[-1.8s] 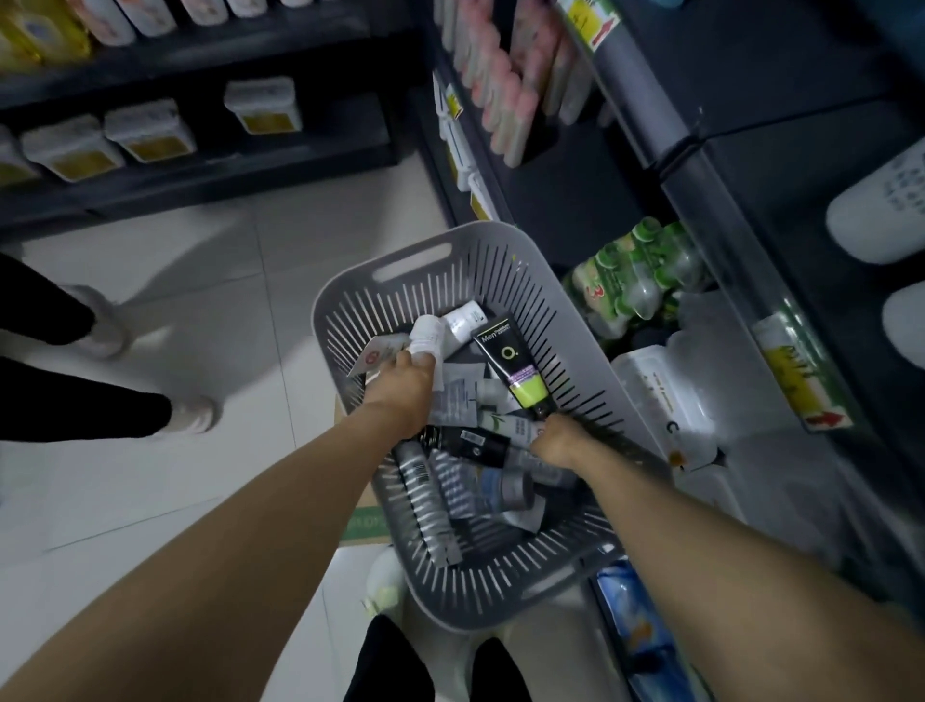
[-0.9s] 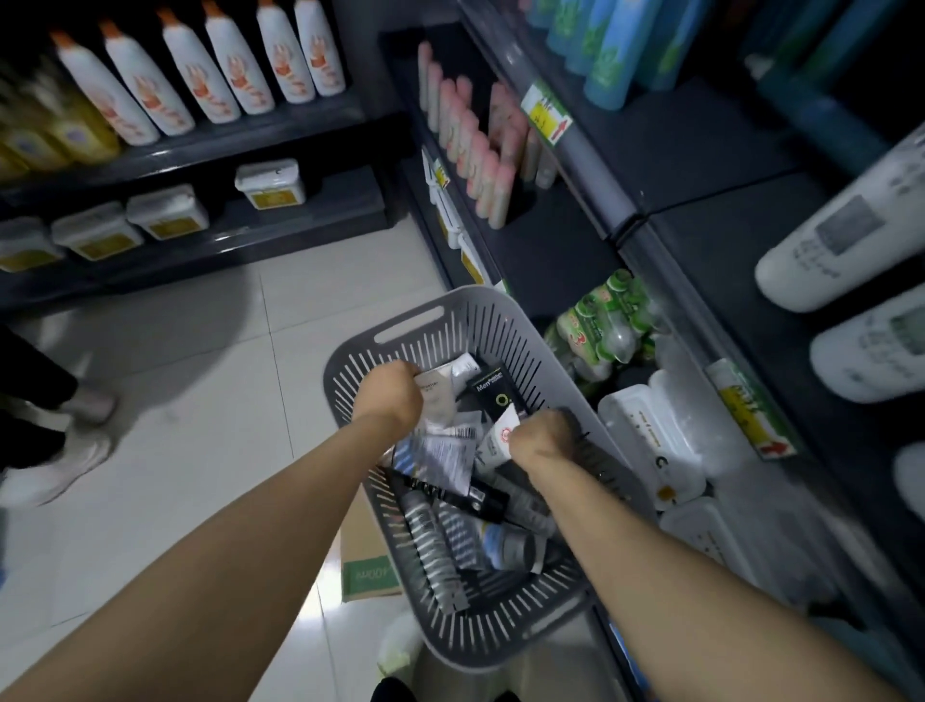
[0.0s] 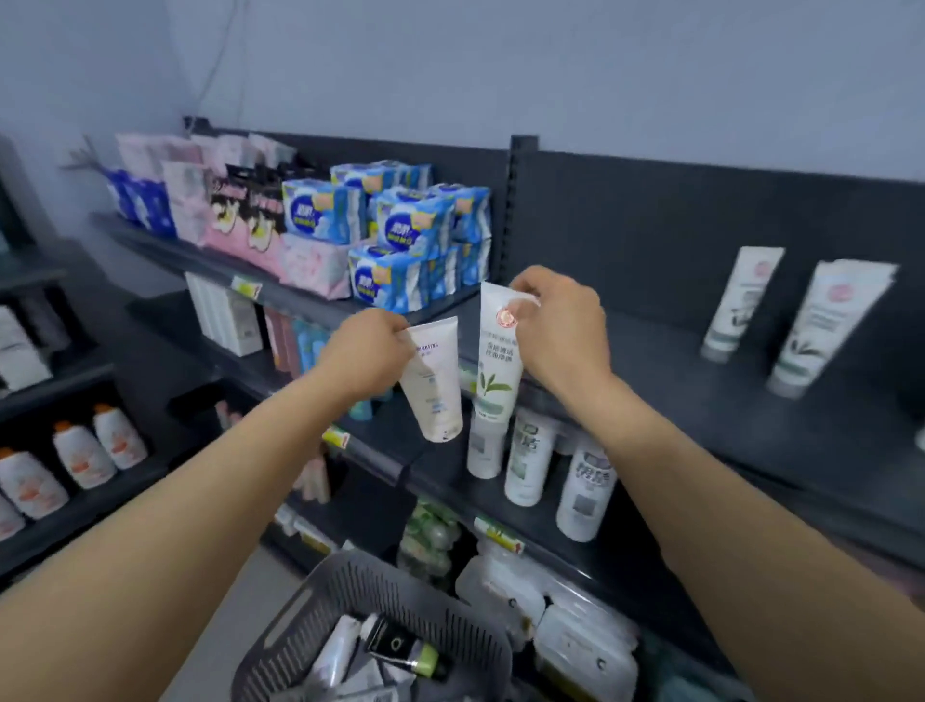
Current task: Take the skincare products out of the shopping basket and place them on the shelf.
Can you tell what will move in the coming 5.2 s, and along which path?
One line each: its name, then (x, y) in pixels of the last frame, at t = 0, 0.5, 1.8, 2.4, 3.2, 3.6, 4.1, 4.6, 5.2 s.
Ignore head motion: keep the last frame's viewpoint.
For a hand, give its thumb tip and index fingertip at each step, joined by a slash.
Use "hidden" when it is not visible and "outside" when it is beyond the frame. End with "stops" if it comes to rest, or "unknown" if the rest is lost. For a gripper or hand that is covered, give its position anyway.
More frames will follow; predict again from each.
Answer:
white tube with blue print: (434, 379) (632, 309) outside outside stops
white tube with green leaf print: (499, 355) (751, 311) (787, 332) stops
left hand: (405, 338)/(407, 349) (598, 266)/(594, 278) outside (536, 475)/(535, 487) outside outside unknown
right hand: (521, 299)/(506, 290) (792, 243)/(764, 239) outside (589, 421)/(586, 423) (439, 665)/(448, 677) (453, 692)/(456, 697) outside/(450, 697) (444, 694)/(446, 696) (441, 690)/(435, 684)

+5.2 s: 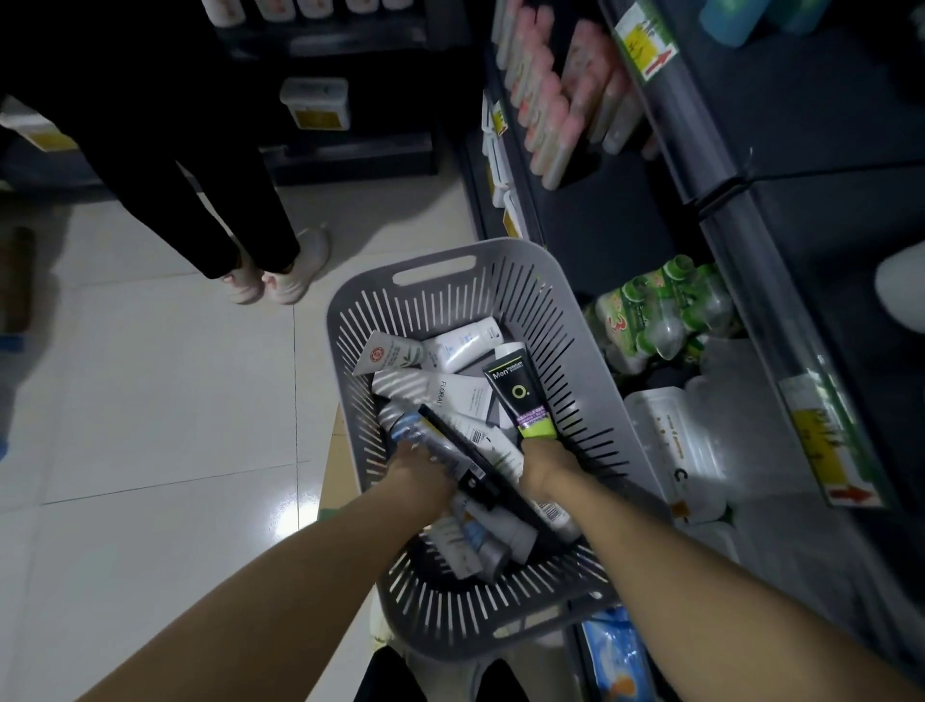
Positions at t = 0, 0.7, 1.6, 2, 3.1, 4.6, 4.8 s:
white tube with green leaf print: (445, 536) outside hidden hidden hidden hidden hidden
white tube with green leaf print: (549, 511) (652, 181) hidden hidden hidden hidden hidden
white tube with green leaf print: (392, 353) hidden hidden hidden hidden (406, 345) (410, 346)
left hand: (436, 486)/(445, 470) (441, 158)/(491, 187) unknown
right hand: (531, 474)/(529, 459) (652, 157)/(625, 164) unknown

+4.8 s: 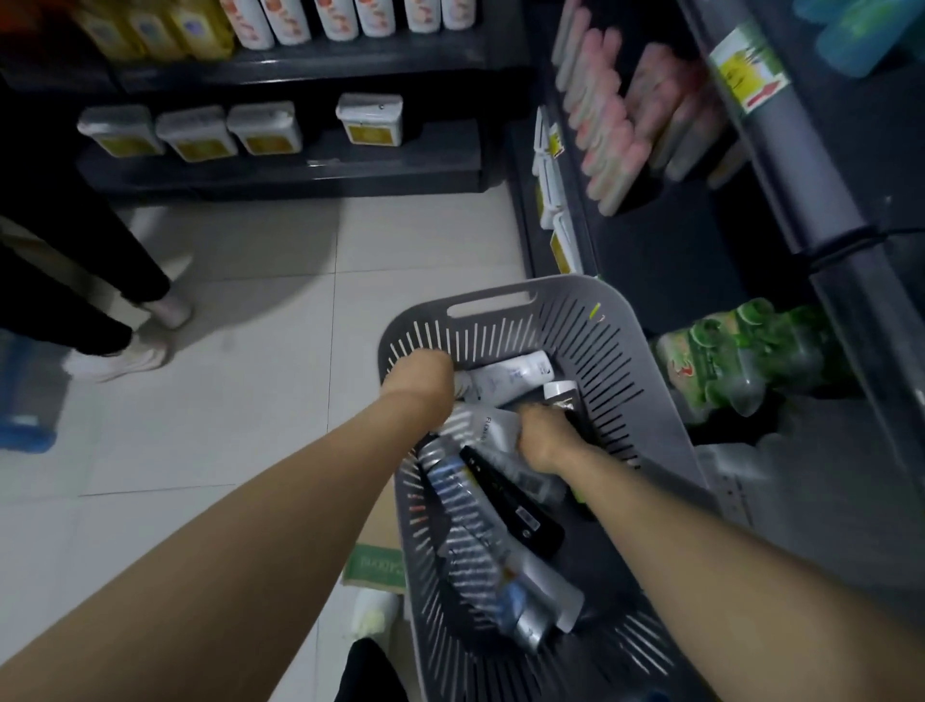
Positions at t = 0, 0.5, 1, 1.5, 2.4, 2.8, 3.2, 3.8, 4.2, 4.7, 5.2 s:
white tube with green leaf print: (458, 384) (460, 382) (496, 320) hidden hidden hidden hidden hidden hidden hidden hidden
white Floral tube: (484, 428) (476, 428) (518, 398) hidden hidden hidden hidden hidden hidden hidden hidden
black tube with purple and green label: (572, 420) (572, 420) (572, 420) (572, 420) (572, 420) (572, 420) (572, 420) (572, 420) (572, 420) (572, 420) (576, 439)
left hand: (419, 384)/(428, 378) (424, 374)/(436, 373) (479, 293)/(472, 301) unknown
right hand: (518, 438)/(513, 424) (524, 431)/(512, 402) (534, 383)/(550, 387) unknown

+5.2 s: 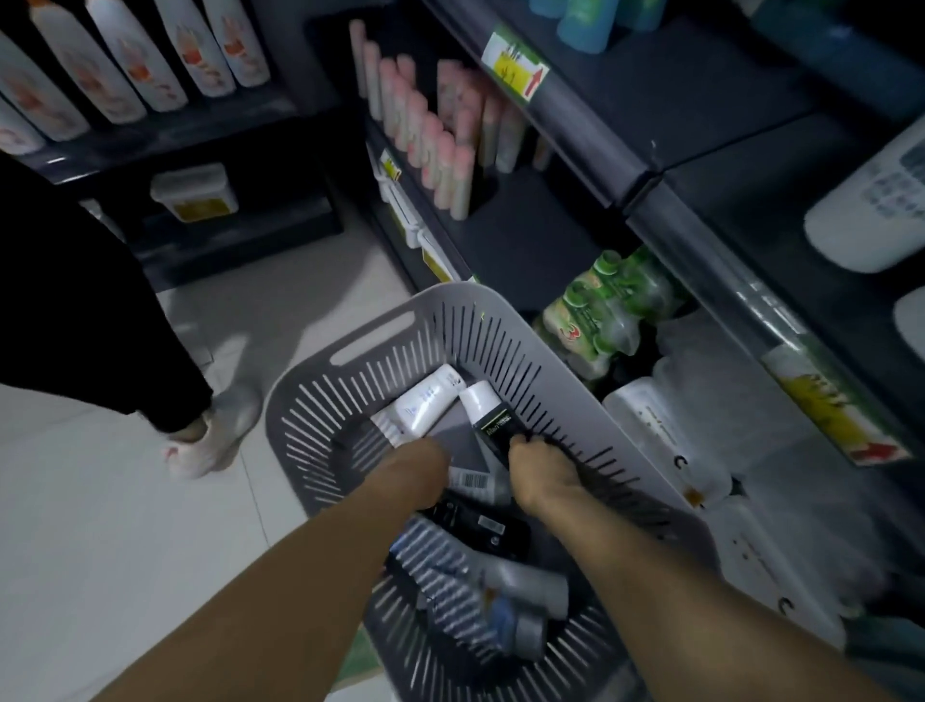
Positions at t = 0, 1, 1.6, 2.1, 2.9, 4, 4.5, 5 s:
black tube with red and green label: (480, 525) (451, 344) hidden hidden hidden hidden hidden hidden
black tube with purple and green label: (506, 433) (518, 264) hidden hidden hidden hidden hidden hidden
left hand: (421, 481)/(427, 469) (430, 262)/(433, 271) unknown
right hand: (530, 460)/(524, 439) (529, 243)/(549, 268) unknown

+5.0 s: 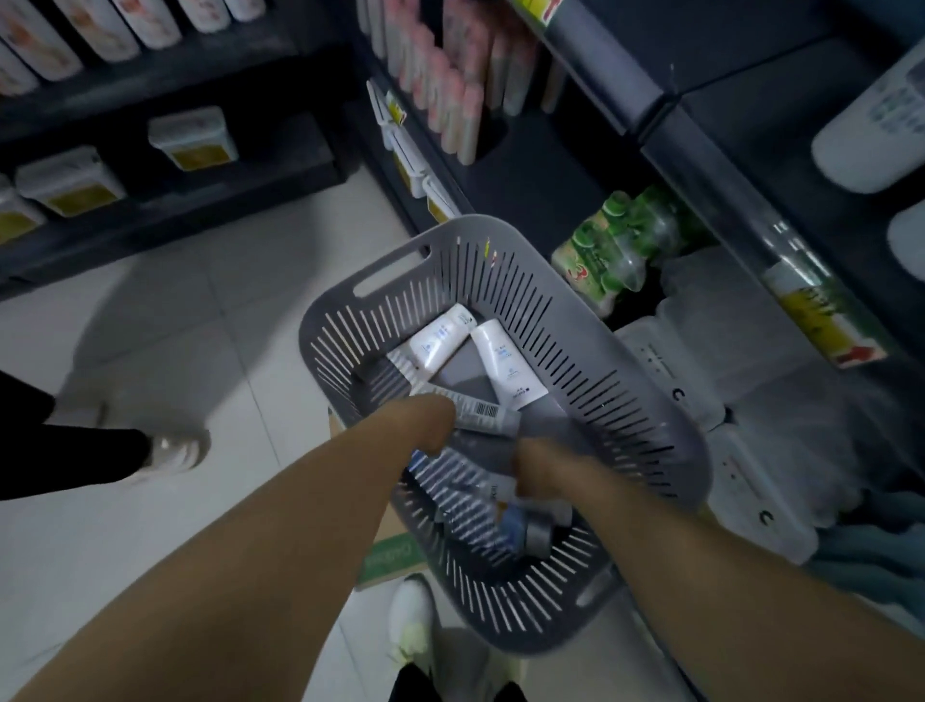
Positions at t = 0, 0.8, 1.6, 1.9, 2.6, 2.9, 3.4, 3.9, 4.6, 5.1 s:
Nivea tube with silver cap: (448, 475) (452, 448) outside hidden hidden hidden hidden hidden hidden hidden
white Floral tube: (532, 501) (521, 469) outside hidden hidden hidden hidden hidden hidden hidden
left hand: (432, 442)/(432, 429) (437, 424)/(443, 420) outside unknown
right hand: (521, 486)/(520, 480) (530, 481)/(526, 456) (774, 78)/(859, 34) unknown

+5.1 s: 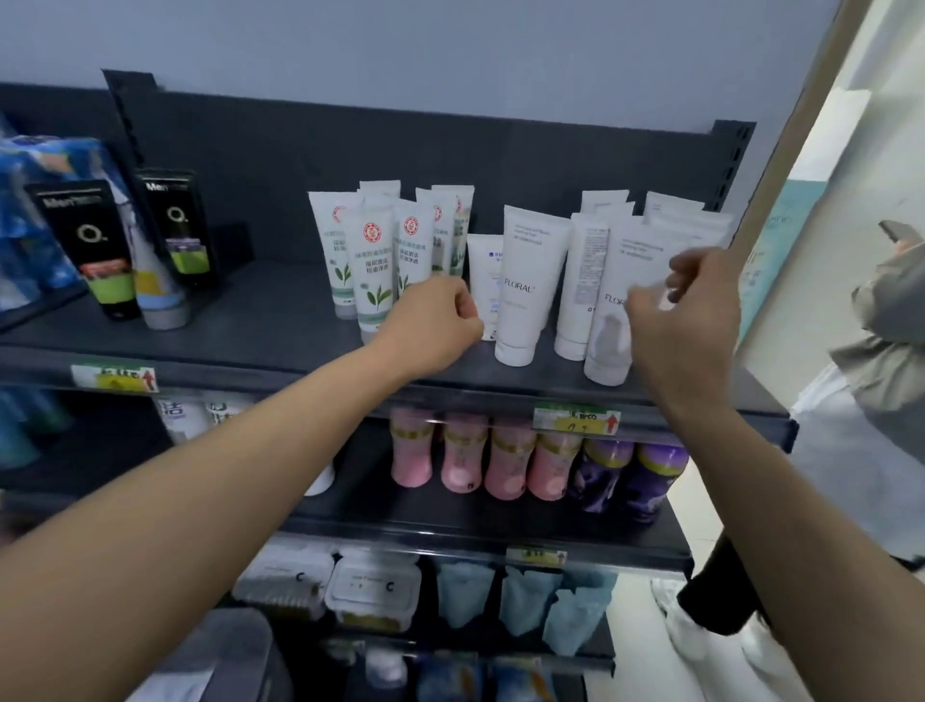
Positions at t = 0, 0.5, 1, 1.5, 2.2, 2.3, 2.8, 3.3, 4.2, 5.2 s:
Nivea tube with silver cap: outside outside outside outside outside outside outside (45, 232) (182, 257) (131, 233)
slim white tube with barcode: outside outside outside outside outside outside outside outside (38, 277) (103, 250)
left hand: (476, 315)/(474, 321) (106, 570)/(107, 577) outside outside outside outside outside outside outside (79, 197)/(64, 180)
right hand: (639, 286)/(672, 264) (170, 513)/(169, 493) (135, 691)/(151, 698) outside outside outside outside (58, 235)/(56, 211) (204, 260)/(195, 251) (189, 176)/(178, 180)

